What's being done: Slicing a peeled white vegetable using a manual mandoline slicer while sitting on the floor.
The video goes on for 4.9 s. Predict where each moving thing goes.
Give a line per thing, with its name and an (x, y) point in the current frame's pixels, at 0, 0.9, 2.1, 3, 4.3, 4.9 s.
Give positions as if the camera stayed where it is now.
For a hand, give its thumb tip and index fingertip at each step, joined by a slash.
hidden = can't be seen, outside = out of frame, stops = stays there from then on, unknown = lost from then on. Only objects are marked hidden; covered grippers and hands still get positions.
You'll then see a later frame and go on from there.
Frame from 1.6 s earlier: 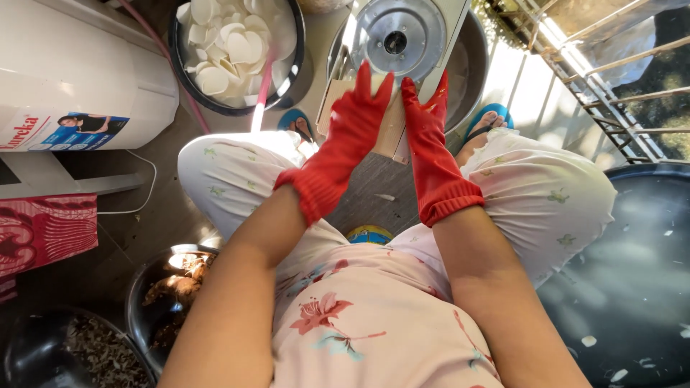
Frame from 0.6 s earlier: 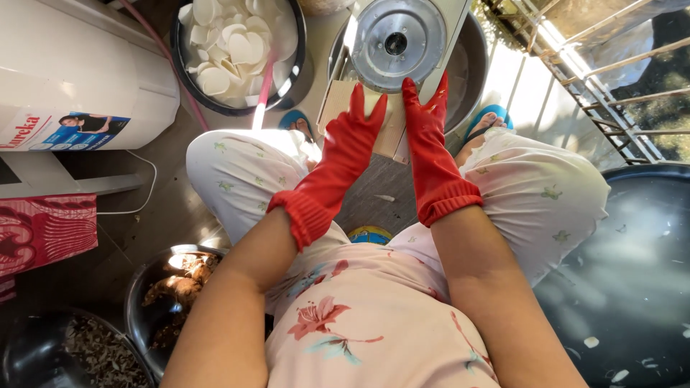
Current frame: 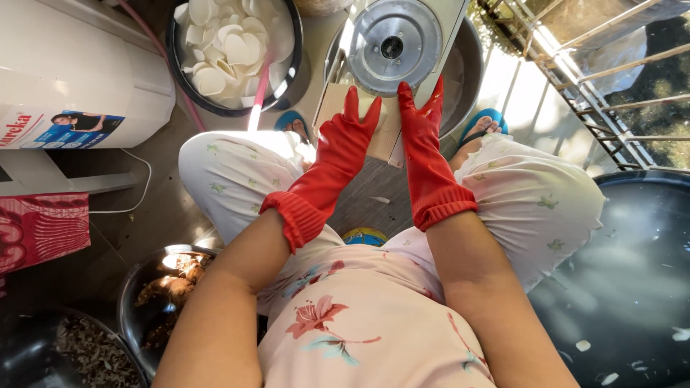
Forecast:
peeled white vegetable piece: (364, 106) (389, 62) (378, 101) (382, 106) stops
left hand: (354, 122)/(375, 93) (371, 91)/(391, 50) (376, 121)/(369, 87) (392, 110)/(377, 92) (382, 124)/(369, 91) (382, 125)/(372, 94)

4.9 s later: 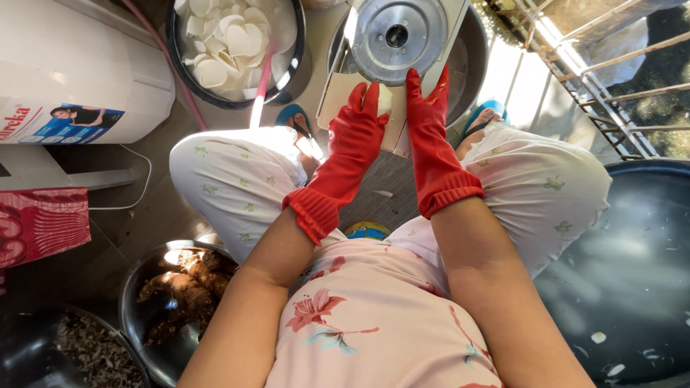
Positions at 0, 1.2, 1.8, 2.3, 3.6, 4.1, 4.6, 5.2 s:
peeled white vegetable piece: (381, 99) (385, 86) (382, 99) hidden (387, 88) (379, 82) (383, 95) hidden
left hand: (381, 117)/(371, 86) (380, 102)/(380, 67) (378, 109)/(379, 76) (379, 106)/(382, 77) (379, 106)/(382, 71) (381, 96)/(381, 61) (380, 101)/(381, 79) (382, 76)/(383, 36)

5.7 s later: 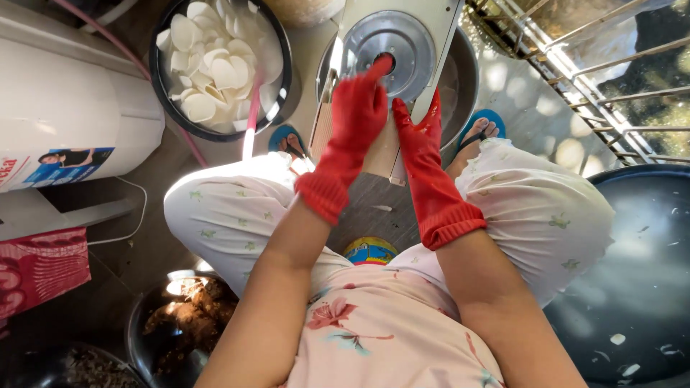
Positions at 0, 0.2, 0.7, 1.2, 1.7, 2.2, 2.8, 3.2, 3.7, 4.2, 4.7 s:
left hand: (377, 86)/(389, 56) (377, 96)/(389, 70) (380, 101)/(393, 84) (374, 111)/(387, 101) (372, 116)/(383, 108) (371, 117)/(380, 111) (372, 115)/(380, 108) (370, 121)/(377, 116) (371, 124)/(379, 119) (378, 52)/(377, 44) (347, 100)/(335, 92)
right hand: (394, 104)/(432, 83) (394, 104)/(431, 83) (402, 88)/(437, 84) (399, 89)/(434, 84) (399, 89)/(434, 83) (392, 103)/(431, 82) (393, 104)/(429, 83) (390, 99)/(430, 82) (391, 103)/(432, 84) stops

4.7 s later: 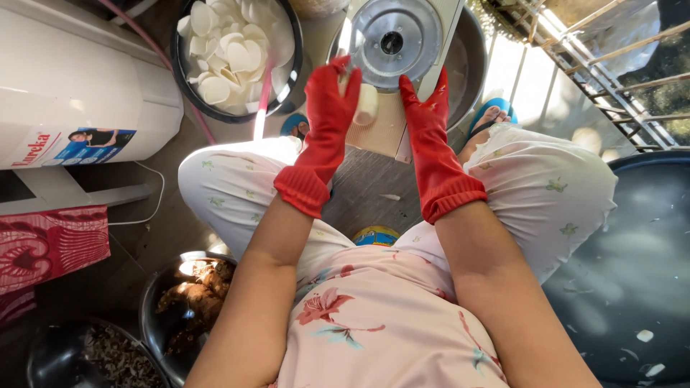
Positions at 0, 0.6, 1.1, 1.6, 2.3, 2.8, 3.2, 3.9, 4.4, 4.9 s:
left hand: (359, 75)/(348, 66) (370, 113)/(386, 80) (395, 83)/(413, 51) (391, 80)/(412, 43) (394, 85)/(420, 49) (397, 90)/(418, 55) (388, 103)/(410, 75) (398, 68)/(423, 31) (398, 36)/(388, 4) (394, 58)/(387, 25)
right hand: (399, 82)/(440, 65) (397, 82)/(447, 55) (400, 83)/(448, 54) (398, 82)/(447, 51) (399, 81)/(447, 53) (401, 81)/(451, 51) (400, 83)/(447, 50) stops

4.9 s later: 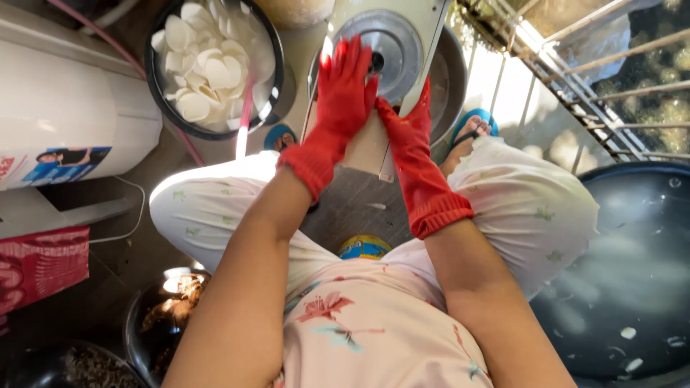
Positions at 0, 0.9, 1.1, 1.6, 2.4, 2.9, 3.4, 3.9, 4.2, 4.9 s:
left hand: (375, 85)/(367, 53) (374, 121)/(370, 87) (377, 62)/(367, 34) (379, 70)/(367, 40) (367, 121)/(356, 89) (370, 123)/(360, 90) (368, 124)/(359, 91) (372, 121)/(363, 89) (377, 60)/(360, 30) (377, 104)/(365, 73)

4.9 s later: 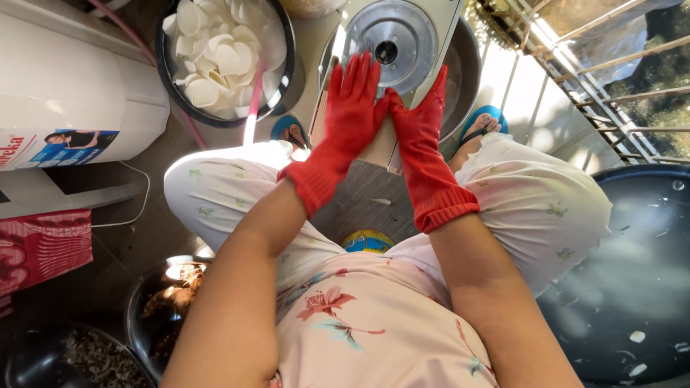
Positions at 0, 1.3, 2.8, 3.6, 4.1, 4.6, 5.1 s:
left hand: (388, 89)/(377, 55) (390, 67)/(377, 34) (375, 93)/(347, 61) (359, 96)/(341, 74) (389, 113)/(376, 73) (382, 100)/(372, 59) (381, 96)/(369, 56)

